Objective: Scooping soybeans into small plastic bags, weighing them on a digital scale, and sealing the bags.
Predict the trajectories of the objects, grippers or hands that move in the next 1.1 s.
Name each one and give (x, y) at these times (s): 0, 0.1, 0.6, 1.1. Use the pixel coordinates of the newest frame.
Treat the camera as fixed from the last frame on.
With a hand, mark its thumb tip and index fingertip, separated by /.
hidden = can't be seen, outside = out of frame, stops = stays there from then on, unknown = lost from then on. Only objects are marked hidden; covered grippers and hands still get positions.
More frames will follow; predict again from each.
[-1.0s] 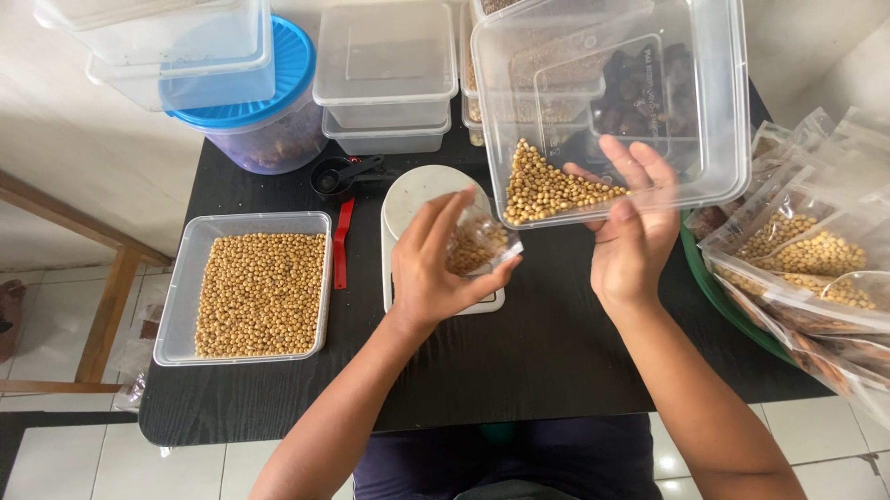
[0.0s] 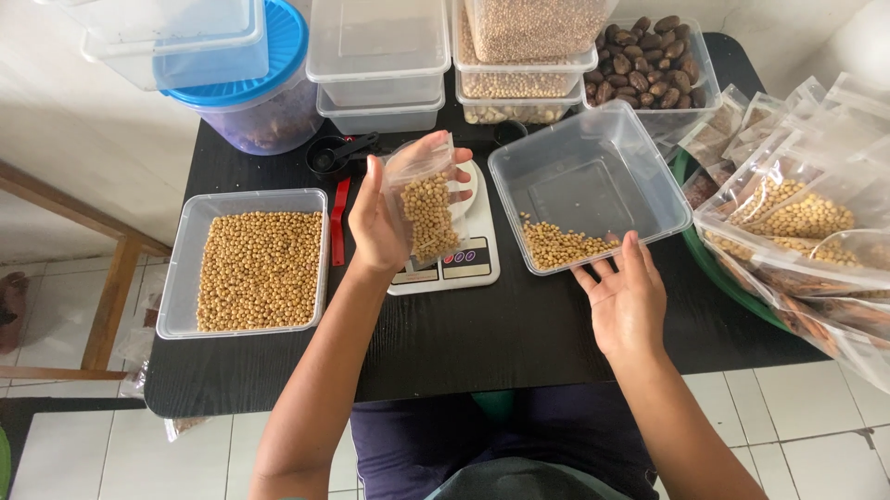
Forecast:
left hand: (364, 160)/(445, 134) (360, 155)/(441, 132) (399, 153)/(402, 175) (409, 157)/(413, 157)
right hand: (632, 231)/(625, 220) (637, 234)/(634, 224) (595, 277)/(609, 256) (429, 165)/(440, 136)

